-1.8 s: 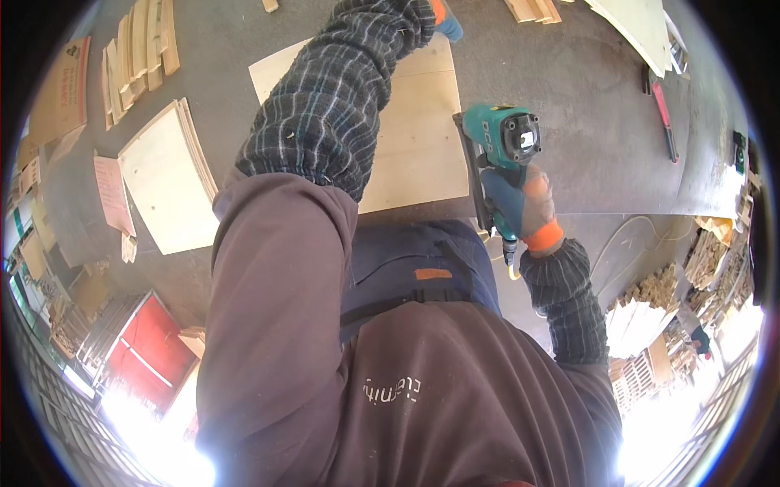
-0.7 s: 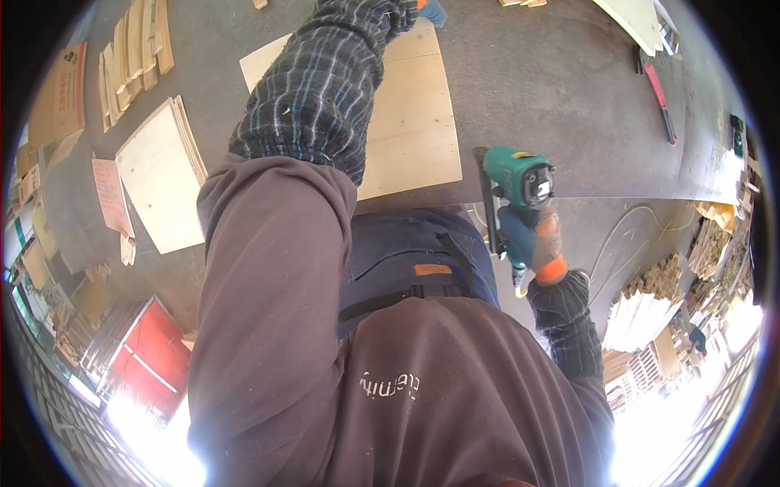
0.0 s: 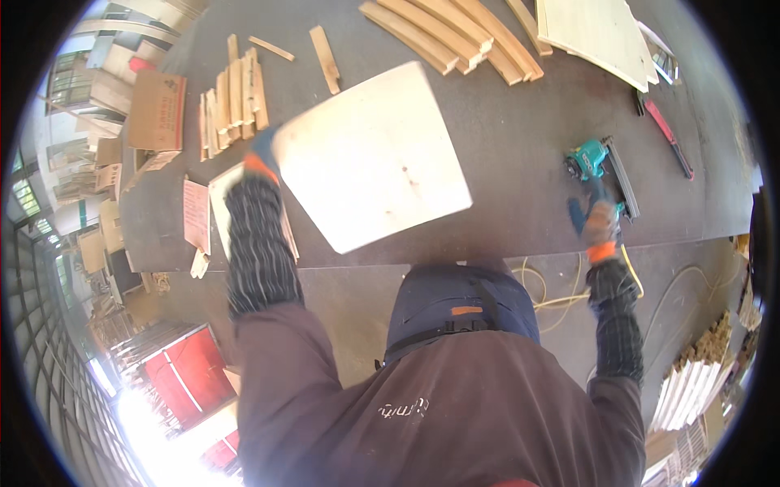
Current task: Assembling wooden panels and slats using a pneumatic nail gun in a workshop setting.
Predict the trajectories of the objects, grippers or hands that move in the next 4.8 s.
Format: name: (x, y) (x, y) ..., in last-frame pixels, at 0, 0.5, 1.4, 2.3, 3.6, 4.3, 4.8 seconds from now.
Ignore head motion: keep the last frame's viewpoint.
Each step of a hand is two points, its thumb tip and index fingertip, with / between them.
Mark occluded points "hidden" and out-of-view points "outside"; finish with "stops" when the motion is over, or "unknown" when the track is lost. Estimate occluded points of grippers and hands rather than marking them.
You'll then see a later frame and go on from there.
square plywood panel with a dark grain streak: (372, 156) (414, 165) (383, 152) (380, 137) (378, 145) (384, 142) (387, 140)
curved wooden slat: (502, 39) (502, 39) (493, 26) (436, 240) (395, 213) (401, 211) (445, 231)
left hand: (306, 133)/(314, 126) (356, 226)/(368, 214) (333, 226)/(341, 214) (341, 212)/(342, 205) (349, 223)/(335, 208) (356, 228)/(347, 214) (371, 250)/(357, 231)
right hand: (587, 209)/(597, 190) (504, 217)/(510, 191) (537, 69)/(543, 63) (513, 228)/(507, 227) (469, 190)/(469, 168) (469, 192)/(476, 171) (518, 252)/(525, 228)

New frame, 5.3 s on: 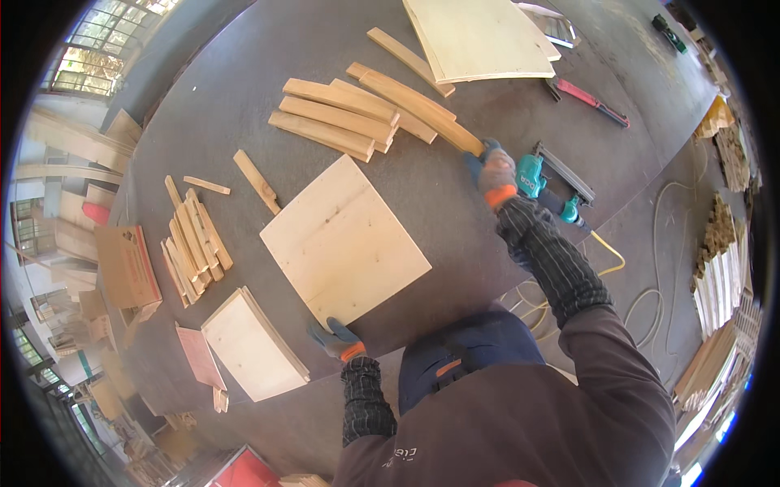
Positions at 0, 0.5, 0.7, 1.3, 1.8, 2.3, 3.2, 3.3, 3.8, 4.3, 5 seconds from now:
curved wooden slat: (422, 108) (395, 102) (395, 102) (442, 125) (424, 124) stops
pale curved wooden slat: (411, 60) (411, 60) (411, 60) (411, 60) (411, 60) (413, 63) (402, 288) (391, 329) (383, 319) (375, 311) hidden
left hand: (329, 318)/(314, 318) (332, 320)/(317, 321) (332, 320)/(317, 320) (333, 317)/(318, 318) (333, 319)/(318, 319) (334, 319)/(319, 320) (352, 342)/(329, 331) (361, 347)/(339, 331) (361, 348)/(350, 342) (343, 328)/(332, 321) (339, 326)/(334, 321)
right hand: (467, 154)/(485, 143) (443, 123)/(451, 104) (445, 122)/(453, 104) (502, 177)/(511, 155) (460, 119)/(468, 106) (453, 101)/(467, 90) (507, 293)/(505, 271) (486, 306)/(482, 286) (454, 280)/(447, 263) (438, 261)/(432, 244) (447, 259)/(447, 250)

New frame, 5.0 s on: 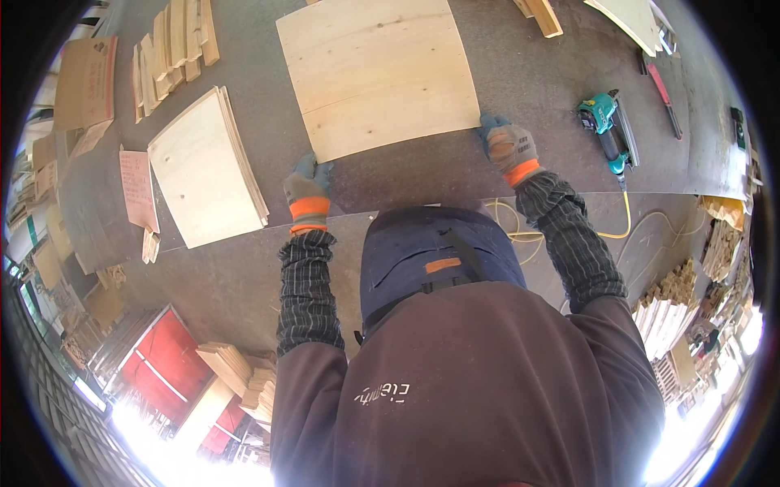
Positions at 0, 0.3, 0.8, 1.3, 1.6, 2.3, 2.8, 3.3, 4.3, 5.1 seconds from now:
teal pneumatic nail gun: (607, 127) (607, 127) (607, 127) (607, 127) (607, 127) (606, 122) (523, 145) (517, 143) (364, 153) (384, 157)
left hand: (328, 161)/(321, 155) (327, 161)/(319, 158) (326, 161)/(320, 157) (407, 145)/(398, 108) (440, 137)/(442, 109) (445, 136)/(447, 109) (440, 135)/(442, 110) (441, 133)/(443, 108) (332, 159)/(326, 148) (334, 159)/(328, 146)
right hand: (486, 130)/(487, 123) (485, 131)/(486, 123) (472, 120)/(477, 122) (470, 121)/(476, 123) (477, 127)/(482, 124) (602, 139)/(610, 117) (528, 175)/(519, 160) (515, 170)/(508, 157) (378, 178)/(379, 169) (401, 178)/(400, 167)

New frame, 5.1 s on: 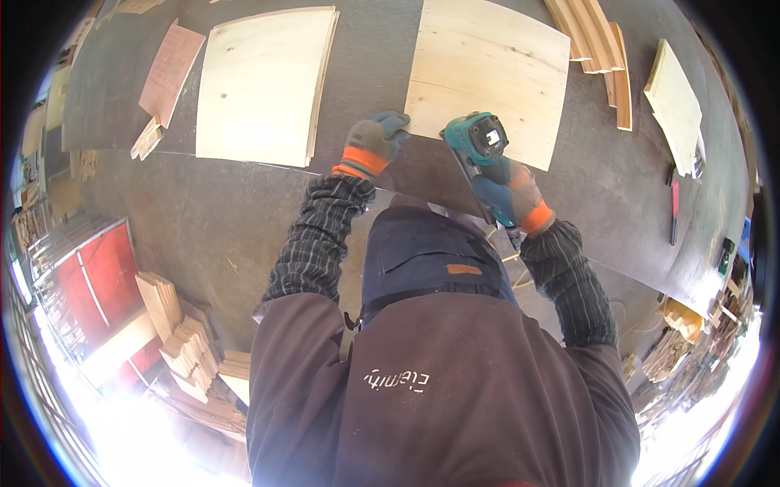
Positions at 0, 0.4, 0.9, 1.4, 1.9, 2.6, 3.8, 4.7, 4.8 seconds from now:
teal pneumatic nail gun: (478, 155) (521, 171) (554, 184) (570, 197) (618, 187) (619, 198) stops
square plywood panel with a dark grain streak: (490, 79) (490, 78) (487, 77) (482, 77) (470, 72) (493, 127) (286, 435) (286, 435) hidden
square plywood panel with two knots: (261, 88) (261, 88) (261, 88) (261, 88) (261, 88) (261, 88) (261, 91) (301, 114) (381, 81)
left hand: (408, 134)/(409, 119) (406, 133)/(407, 121) (401, 132)/(402, 121) (398, 134)/(399, 124) (392, 107)/(381, 97) (406, 142)/(400, 142) (314, 162)/(303, 173) (344, 197)/(342, 188) (387, 187)/(384, 180)
right hand: (482, 179)/(478, 170) (516, 193)/(514, 188) (544, 204)/(541, 199) (561, 217)/(558, 209) (593, 203)/(593, 204) (559, 206)/(544, 202) (586, 180)/(582, 169) (560, 189)/(557, 177) (576, 166)/(577, 154)

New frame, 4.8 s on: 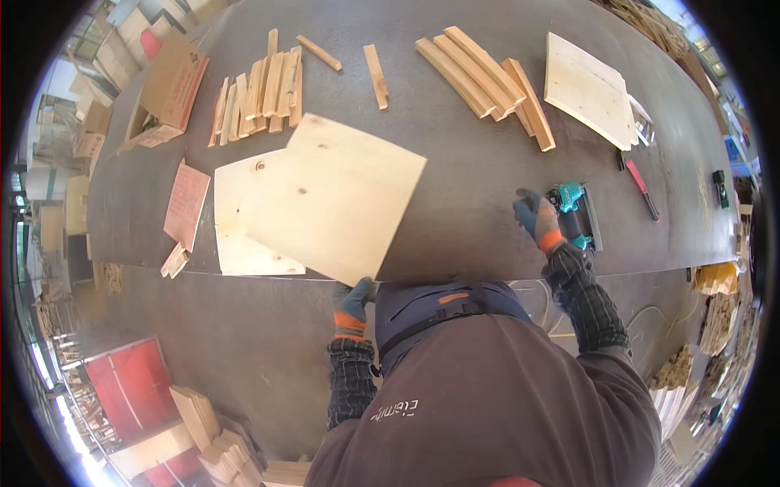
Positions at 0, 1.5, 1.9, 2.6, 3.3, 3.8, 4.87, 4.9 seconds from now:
square plywood panel with two knots: (338, 198) (423, 169) (425, 167) (427, 184) stops
curved wooden slat: (533, 103) (520, 195) (462, 233) (447, 245) (442, 243) hidden hidden hidden
left hand: (366, 277)/(365, 272) (420, 232)/(430, 232) (432, 221)/(439, 224) (381, 251)/(361, 235) (379, 254)/(373, 237) (378, 252)/(376, 237) (461, 244)/(459, 226) (463, 243)/(462, 227)
right hand: (520, 205)/(520, 195) (551, 246)/(545, 239) (511, 243)/(506, 229) (493, 252)/(496, 225) (491, 231)/(493, 225) (498, 235)/(495, 226) (494, 228)/(494, 235) (492, 228)/(493, 235)

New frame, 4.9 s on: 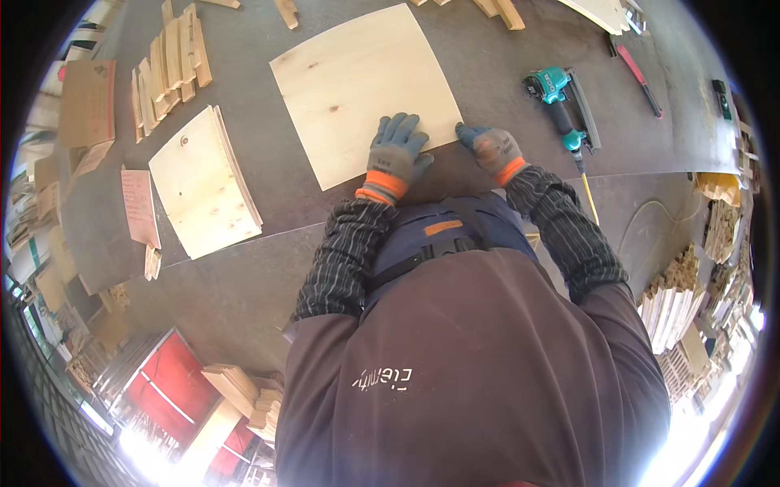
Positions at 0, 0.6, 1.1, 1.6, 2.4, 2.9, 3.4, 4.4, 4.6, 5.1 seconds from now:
teal pneumatic nail gun: (561, 103) (565, 102) (560, 108) (497, 147) (507, 152) (448, 162) (368, 173) (395, 168) (416, 165) (463, 157)
left hand: (430, 155)/(424, 137) (435, 152)/(429, 138) (433, 154)/(427, 140) (436, 153)/(430, 139) (365, 172)/(351, 152) (342, 184)/(332, 169) stops
right hand: (464, 132)/(468, 139) (553, 120)/(569, 97) (553, 133)/(554, 119) (507, 177)/(500, 170) (512, 182)/(502, 166) (463, 194)/(463, 187) (384, 198)/(383, 191) (410, 194)/(411, 187) (433, 189)/(432, 182) (475, 183)/(472, 175)

